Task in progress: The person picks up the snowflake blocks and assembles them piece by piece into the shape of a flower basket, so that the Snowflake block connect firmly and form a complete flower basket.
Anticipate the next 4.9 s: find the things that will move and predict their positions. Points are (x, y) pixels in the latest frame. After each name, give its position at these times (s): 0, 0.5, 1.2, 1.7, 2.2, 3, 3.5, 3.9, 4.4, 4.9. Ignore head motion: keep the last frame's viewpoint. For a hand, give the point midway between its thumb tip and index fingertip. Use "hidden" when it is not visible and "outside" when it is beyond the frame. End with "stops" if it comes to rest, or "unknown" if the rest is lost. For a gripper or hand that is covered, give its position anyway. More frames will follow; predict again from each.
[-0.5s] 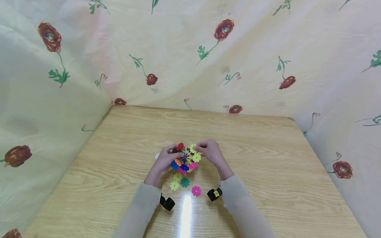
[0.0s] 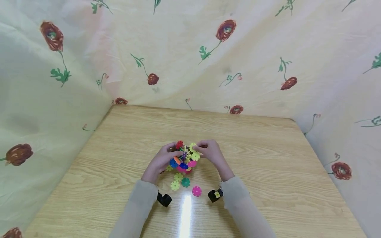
multicolored snowflake block basket: (184, 157) (186, 157) (188, 157) (187, 158) (188, 157) (190, 155) (188, 155) (188, 156) (189, 150) (187, 149)

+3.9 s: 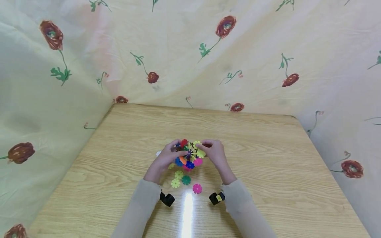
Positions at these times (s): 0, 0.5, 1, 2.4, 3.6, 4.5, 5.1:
multicolored snowflake block basket: (189, 154) (189, 148) (187, 148) (178, 145) (187, 156) stops
yellow snowflake block: (197, 145) (201, 144) (199, 145) (190, 141) hidden hidden hidden
pink snowflake block: (188, 169) (188, 169) (188, 169) (188, 168) (199, 148) (200, 152) (201, 152)
left hand: (193, 146) (186, 141) (189, 142) (178, 139) (188, 149) (192, 150) (192, 151)
right hand: (203, 145) (206, 145) (203, 146) (193, 169) (205, 151) stops

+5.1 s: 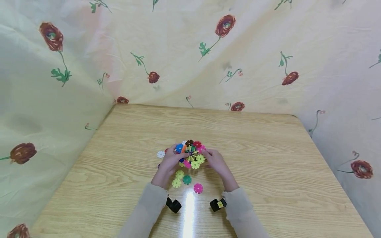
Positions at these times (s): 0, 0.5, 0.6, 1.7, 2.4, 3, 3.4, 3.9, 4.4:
multicolored snowflake block basket: (190, 155) (193, 155) (193, 155) (193, 150) (197, 151) (199, 152) (198, 152) (201, 154) (203, 154)
pink snowflake block: (202, 149) (204, 149) (204, 150) (205, 146) (208, 145) (209, 147) (209, 146) (211, 149) (213, 150)
left hand: (193, 150) (195, 150) (196, 151) (193, 142) (195, 139) (195, 140) (192, 138) (192, 140) (200, 141)
right hand: (207, 152) (210, 152) (210, 153) (209, 149) (213, 148) (214, 151) (212, 151) (215, 152) (217, 154)

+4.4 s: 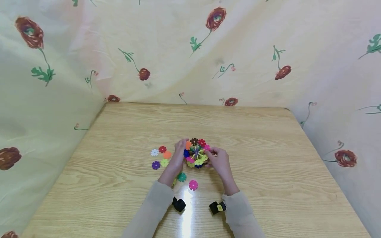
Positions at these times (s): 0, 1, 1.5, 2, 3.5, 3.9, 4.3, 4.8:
left hand: (193, 139) (192, 151) stops

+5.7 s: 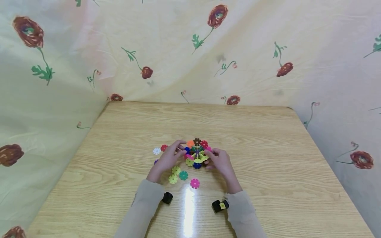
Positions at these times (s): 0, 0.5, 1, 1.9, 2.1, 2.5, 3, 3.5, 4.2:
multicolored snowflake block basket: (198, 153) (198, 152) (199, 151) (198, 150) (199, 145) stops
pink snowflake block: (208, 149) (208, 148) (209, 147) (209, 147) (209, 143) stops
pink snowflake block: (195, 184) (195, 184) (195, 184) (195, 184) (195, 184) (195, 184) (196, 181) (202, 171) (204, 169)
left hand: (193, 148) (194, 148) (183, 147) (185, 163) (186, 162) (187, 165) (187, 168) (193, 175) (193, 175)
right hand: (211, 153) (214, 150) (218, 154) (200, 172) (201, 167) (200, 178) (202, 180) (208, 173) (211, 170)

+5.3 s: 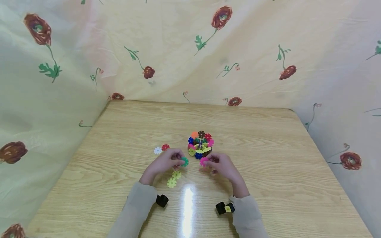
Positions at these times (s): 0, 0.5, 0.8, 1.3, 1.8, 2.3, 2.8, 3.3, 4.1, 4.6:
pink snowflake block: (204, 161) (204, 147) (202, 136) (201, 128) (201, 127) (200, 125) (200, 126) (200, 130) stops
green snowflake block: (185, 162) (186, 145) (187, 135) (191, 129) (191, 126) (191, 124) (192, 126) (192, 131) (195, 131) (195, 132)
left hand: (191, 162) (192, 147) (194, 140) (195, 133) (196, 128) (196, 127) (195, 129) (197, 132) stops
right hand: (210, 163) (210, 149) (208, 138) (206, 128) (206, 127) (206, 126) (206, 126) (205, 131) stops

